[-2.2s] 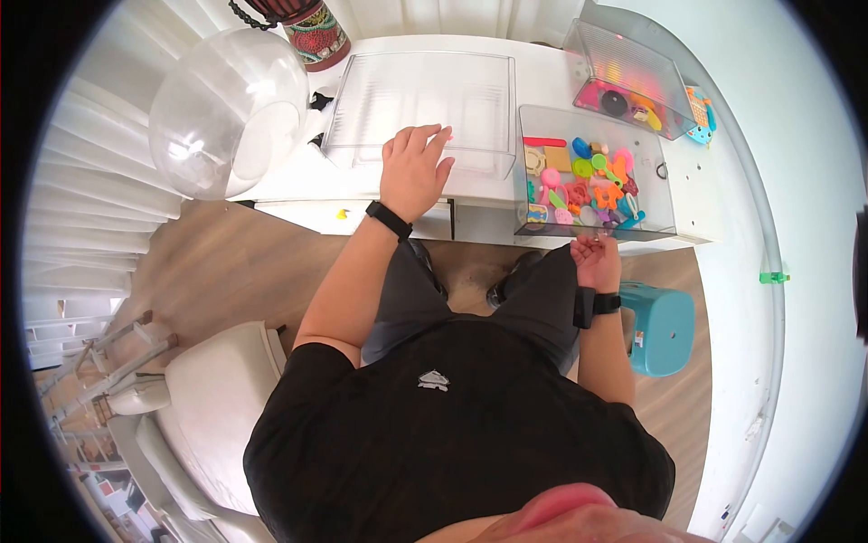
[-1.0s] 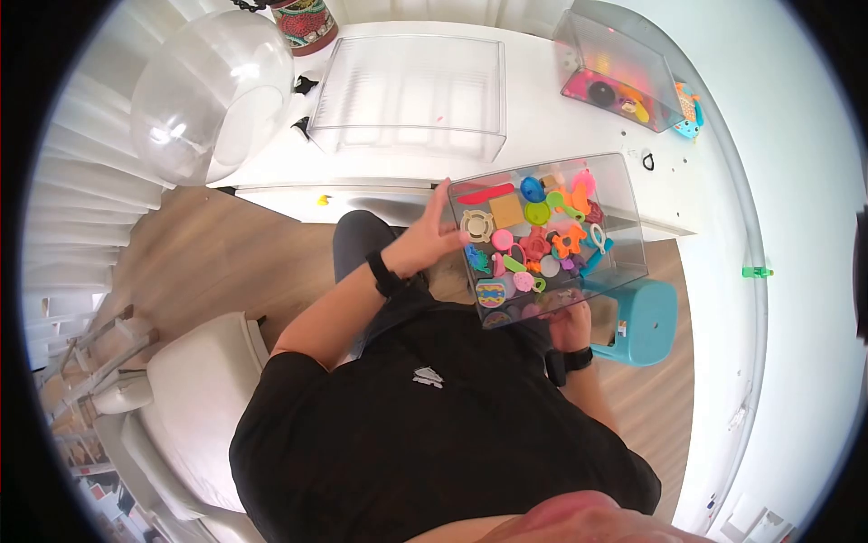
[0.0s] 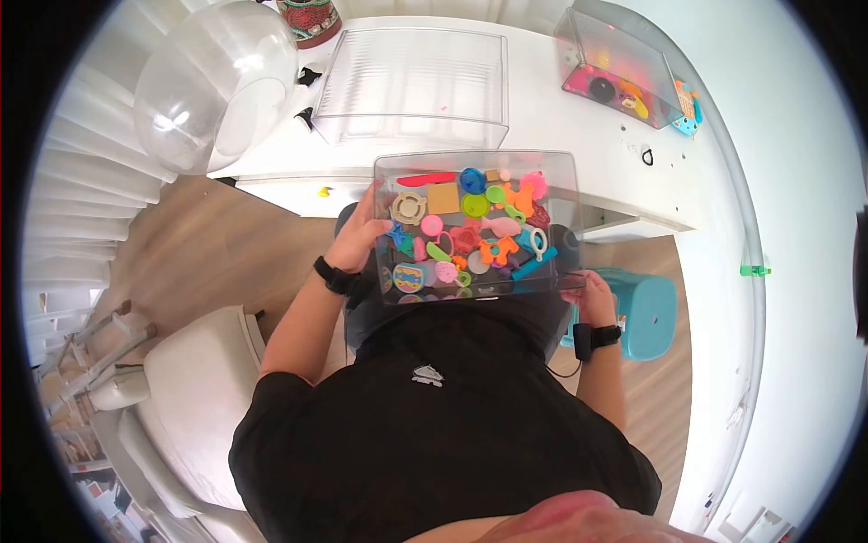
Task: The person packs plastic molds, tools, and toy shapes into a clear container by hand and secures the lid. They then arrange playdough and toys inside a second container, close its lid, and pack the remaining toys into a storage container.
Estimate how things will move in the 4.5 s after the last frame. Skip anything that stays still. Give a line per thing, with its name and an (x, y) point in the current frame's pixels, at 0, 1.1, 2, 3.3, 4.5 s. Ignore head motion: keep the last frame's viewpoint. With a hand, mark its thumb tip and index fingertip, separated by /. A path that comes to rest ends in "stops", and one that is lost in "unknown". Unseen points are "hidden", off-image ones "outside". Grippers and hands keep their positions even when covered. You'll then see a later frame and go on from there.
clear drawer of colorful molds: (477, 225) (401, 215) (397, 185) (396, 143) (404, 93)
left hand: (389, 225)/(385, 176) (290, 211)/(316, 187) (286, 224)/(318, 204) (317, 186)/(310, 162) (344, 138)/(315, 123)
right hand: (572, 281)/(563, 274) (497, 243)/(492, 212) (493, 227)/(492, 196) (477, 211)/(490, 165) (485, 144)/(497, 139)

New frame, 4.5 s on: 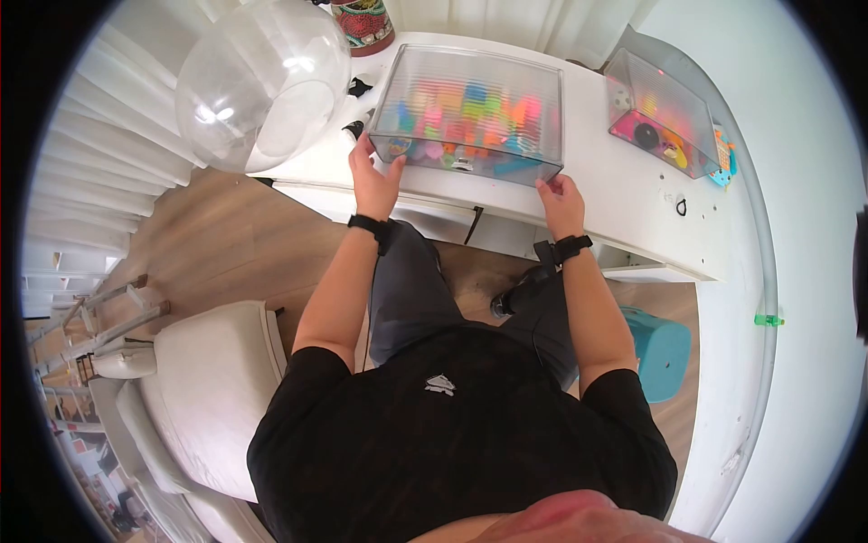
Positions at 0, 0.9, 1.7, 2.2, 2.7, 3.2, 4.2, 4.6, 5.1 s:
clear drawer of colorful molds: (468, 122) (470, 121) (472, 79) (474, 66) stops
clear ribbed drawer housing: (471, 106) (474, 107) (477, 65) (478, 53) stops
left hand: (401, 158)/(373, 138) (463, 155)/(452, 159) (464, 97)/(461, 100) (468, 83)/(464, 85) (461, 88)/(459, 90) (447, 162)/(448, 164) (432, 258)/(429, 251) (432, 266)/(428, 259) (445, 272)/(441, 264)
right hand: (538, 183)/(549, 179) (548, 189)/(550, 182) (550, 189)/(550, 182) (550, 188)/(549, 182) (551, 188)/(551, 182) (552, 190)/(552, 183) (669, 147)/(662, 148) (670, 143)/(663, 141) (670, 154)/(665, 152)

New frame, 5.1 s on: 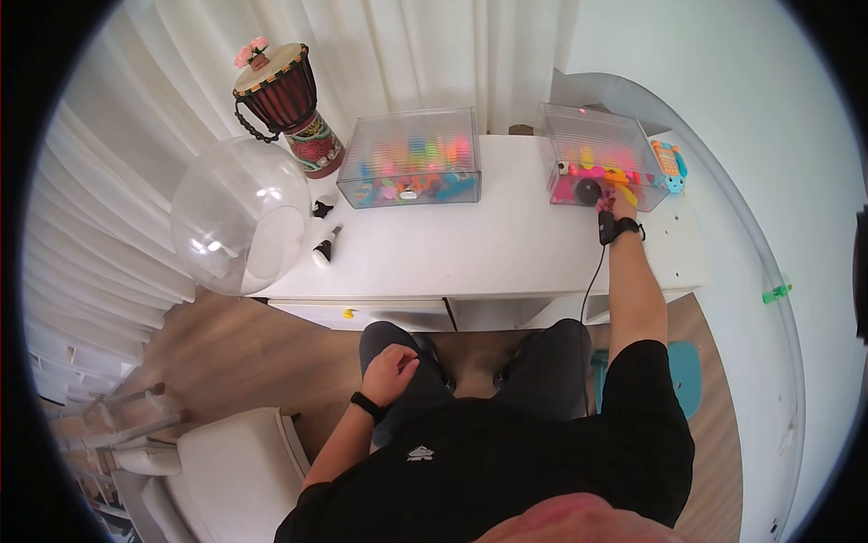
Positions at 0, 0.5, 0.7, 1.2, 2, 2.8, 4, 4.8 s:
clear drawer of toys and pink bits: (605, 168) (603, 164) (601, 159) (600, 158) (599, 157) (597, 164) (585, 176) (587, 173)
clear ribbed drawer housing: (601, 151) (600, 147) (598, 146) (599, 145) (597, 145) (596, 150) (583, 161) (585, 159)
right hand: (613, 187)/(609, 187) (611, 184)/(607, 185) (606, 180)/(605, 181) (604, 173)/(606, 177) (642, 159)/(666, 177) (639, 174)/(658, 185) (630, 181)/(649, 192) (632, 174)/(645, 186)

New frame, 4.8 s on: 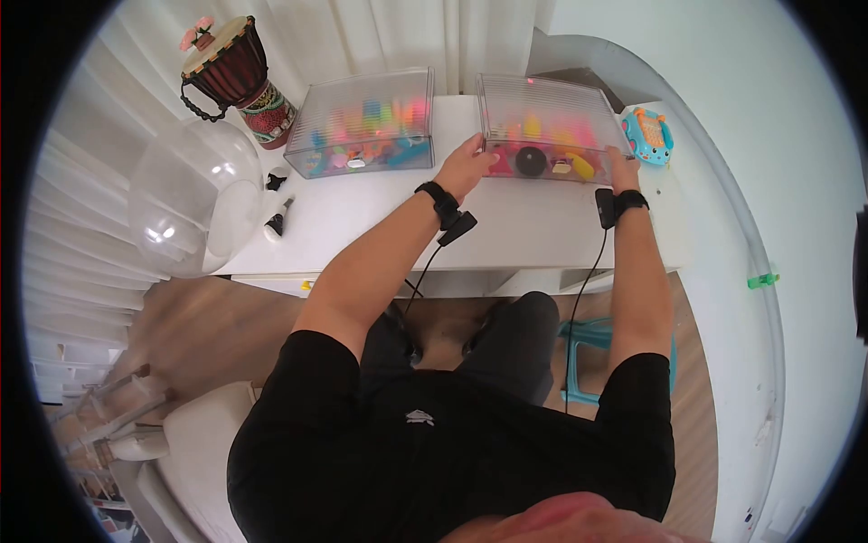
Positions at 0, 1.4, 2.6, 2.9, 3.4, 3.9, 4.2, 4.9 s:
clear drawer of toys and pink bits: (551, 138) (538, 207) (544, 220) (539, 196) (535, 168) (538, 164) (541, 187) (546, 224)
clear ribbed drawer housing: (549, 122) (539, 191) (539, 196) (539, 178) (535, 153) (534, 150) (540, 169) (539, 203)
left hand: (497, 158)/(498, 142) (466, 268)/(457, 225) (462, 257)/(461, 226) (468, 237)/(464, 208) (467, 198)/(458, 176) (463, 197)/(458, 175) (465, 213)/(460, 193) (472, 277)/(467, 245)
right hand: (606, 142)/(622, 155) (566, 254)/(566, 253) (562, 273)/(554, 276) (561, 237)/(552, 241) (551, 199)/(543, 202) (553, 198)/(546, 203) (561, 229)/(554, 233) (567, 281)/(558, 285)

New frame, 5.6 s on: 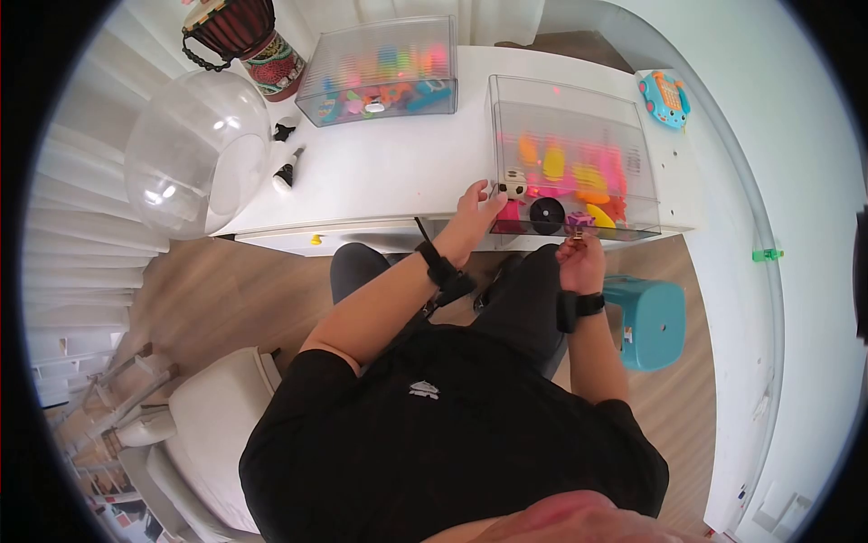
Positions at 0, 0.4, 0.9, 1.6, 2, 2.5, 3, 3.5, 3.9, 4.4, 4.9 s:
clear drawer of toys and pink bits: (571, 174) (574, 175) (578, 178) (584, 199) (584, 217) (583, 240) (584, 267) (549, 293) (458, 273) (374, 226) (375, 199)
left hand: (501, 197)/(489, 183) (504, 173)/(495, 176) (519, 168)/(504, 175) (518, 168)/(495, 169) (525, 222)/(492, 182) (515, 257)/(499, 203) (513, 285)/(505, 229) (466, 311)/(462, 249) (357, 293)/(358, 231) (275, 253)/(290, 216) (287, 208)/(299, 188)
right hand: (587, 233)/(580, 237) (590, 232)/(582, 236) (595, 232)/(586, 234) (599, 261)/(590, 263) (598, 280)/(590, 279) (603, 302)/(594, 302) (658, 315)/(641, 303) (629, 329)/(610, 308) (567, 307)/(548, 281) (482, 262)/(470, 238) (483, 235)/(472, 212)

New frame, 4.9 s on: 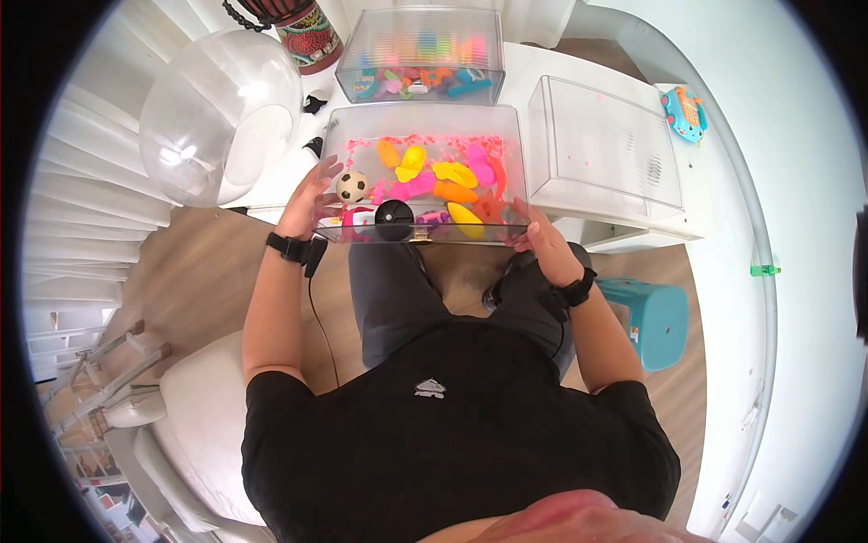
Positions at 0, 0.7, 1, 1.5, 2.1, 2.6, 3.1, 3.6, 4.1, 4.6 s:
long red-orange plastic toy: (499, 175) (499, 175) (499, 175) (499, 175) hidden hidden hidden (522, 137) (583, 120) hidden
left hand: (327, 175)/(335, 159) (324, 167)/(336, 152) (321, 166)/(332, 157) (325, 183)/(323, 173) (416, 203)/(411, 190) (415, 199)/(409, 188) (416, 197)/(411, 186) (418, 196)/(413, 184) stops
right hand: (533, 219)/(517, 198) (492, 238)/(511, 206) (493, 242)/(513, 212) (518, 262)/(519, 251) (441, 182)/(446, 177) (467, 151)/(472, 149) (469, 153)/(473, 149) (516, 118)/(513, 111) (572, 104)/(573, 91) (528, 108)/(535, 96)

